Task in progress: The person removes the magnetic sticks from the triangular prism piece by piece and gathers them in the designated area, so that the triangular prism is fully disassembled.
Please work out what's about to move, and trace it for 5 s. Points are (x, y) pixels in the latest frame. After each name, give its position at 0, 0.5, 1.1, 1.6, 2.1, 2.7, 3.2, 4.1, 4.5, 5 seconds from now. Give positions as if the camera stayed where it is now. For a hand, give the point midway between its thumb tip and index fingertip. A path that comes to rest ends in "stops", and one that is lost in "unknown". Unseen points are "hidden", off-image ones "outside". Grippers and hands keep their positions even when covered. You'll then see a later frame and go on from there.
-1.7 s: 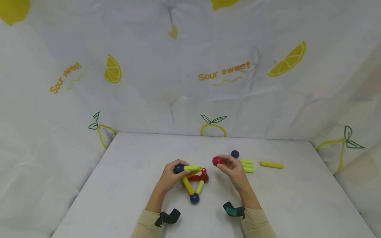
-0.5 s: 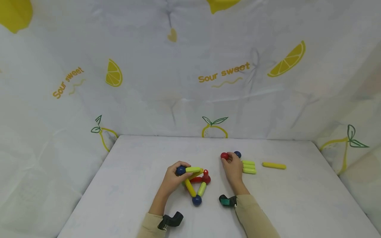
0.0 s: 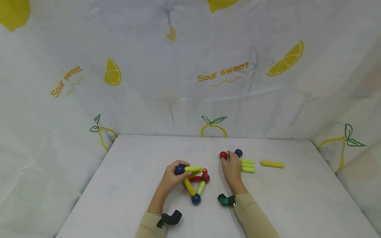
short red magnetic stick: (205, 173) (205, 173) (205, 173) (206, 173) (210, 172) (213, 170) (241, 170) (248, 174) stops
right hand: (230, 155) (229, 156) (211, 168) (209, 174) (216, 171) (220, 167) (249, 170) (258, 174) (260, 173) (257, 169)

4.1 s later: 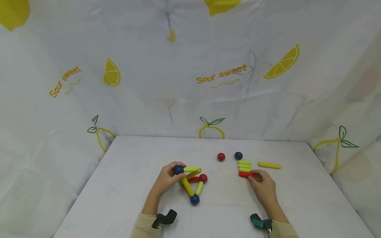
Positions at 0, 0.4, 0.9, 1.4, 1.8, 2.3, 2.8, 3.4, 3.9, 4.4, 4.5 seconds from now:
short lime-green magnetic stick: (191, 169) (191, 169) (191, 169) (191, 169) (191, 169) (191, 169) (190, 169) (209, 163) (233, 172) (246, 178) (246, 179)
right hand: (256, 175) (258, 174) (254, 170) (235, 171) (213, 169) (199, 169) (198, 170) (216, 165) (240, 173) (254, 178) (254, 179)

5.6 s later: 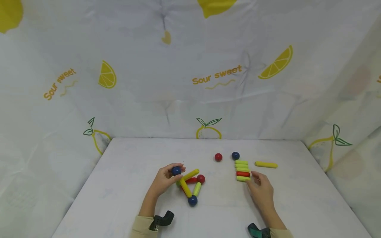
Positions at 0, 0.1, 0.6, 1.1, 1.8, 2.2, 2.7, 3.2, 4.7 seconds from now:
long yellow magnetic stick: (191, 175) (191, 175) (191, 175) (191, 175) (191, 175) (192, 175) (197, 170) (234, 164) (267, 168)
right hand: (255, 177) (255, 176) (248, 174) (225, 173) (201, 172) (199, 175) (209, 172) (247, 164) (283, 168)

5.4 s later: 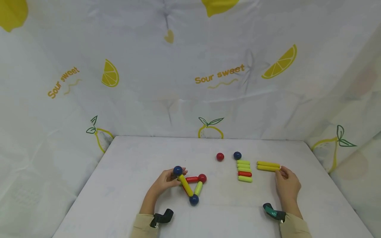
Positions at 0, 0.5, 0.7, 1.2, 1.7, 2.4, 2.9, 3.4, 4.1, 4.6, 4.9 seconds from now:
red magnetic ball: (202, 178) (202, 178) (202, 178) (202, 178) (202, 178) (202, 178) (216, 168) (226, 163) stops
left hand: (187, 176) (190, 179) (191, 179) (195, 177) (195, 178) (195, 179) (194, 179) (194, 178) (193, 179) (192, 179) (190, 179)
right hand: (287, 170) (287, 166) (279, 163) (228, 165) (206, 177) (206, 179) (220, 168) (230, 162) (229, 159) (207, 164) (193, 168)

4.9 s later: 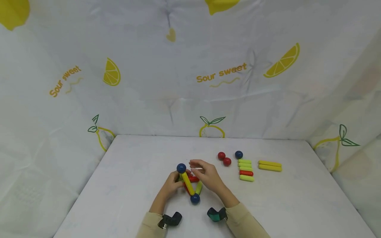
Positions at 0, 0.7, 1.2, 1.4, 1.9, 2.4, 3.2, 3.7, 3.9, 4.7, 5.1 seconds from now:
blue magnetic ball: (181, 169) (182, 168) (182, 167) (184, 164) (198, 161) (207, 159) stops
right hand: (194, 166) (184, 168) (186, 167) (188, 164) (202, 160) (210, 158) (212, 157) (201, 162) (192, 167) (182, 175) (183, 173)

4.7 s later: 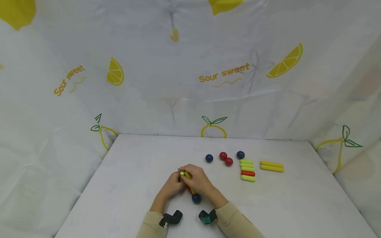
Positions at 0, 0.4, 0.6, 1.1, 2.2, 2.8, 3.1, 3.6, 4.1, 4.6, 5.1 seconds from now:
short lime-green magnetic stick: (182, 174) (183, 173) (183, 170) (199, 167) (244, 181) (248, 182) stops
long yellow magnetic stick: (189, 177) (189, 177) (189, 177) (189, 177) (189, 177) (189, 177) (189, 177) (189, 177) (189, 177) (189, 177) (192, 184)
right hand: (184, 174) (185, 173) (186, 170) (205, 166) (253, 180) (257, 182) (259, 181) (246, 176) (212, 175) (194, 172) (192, 176)

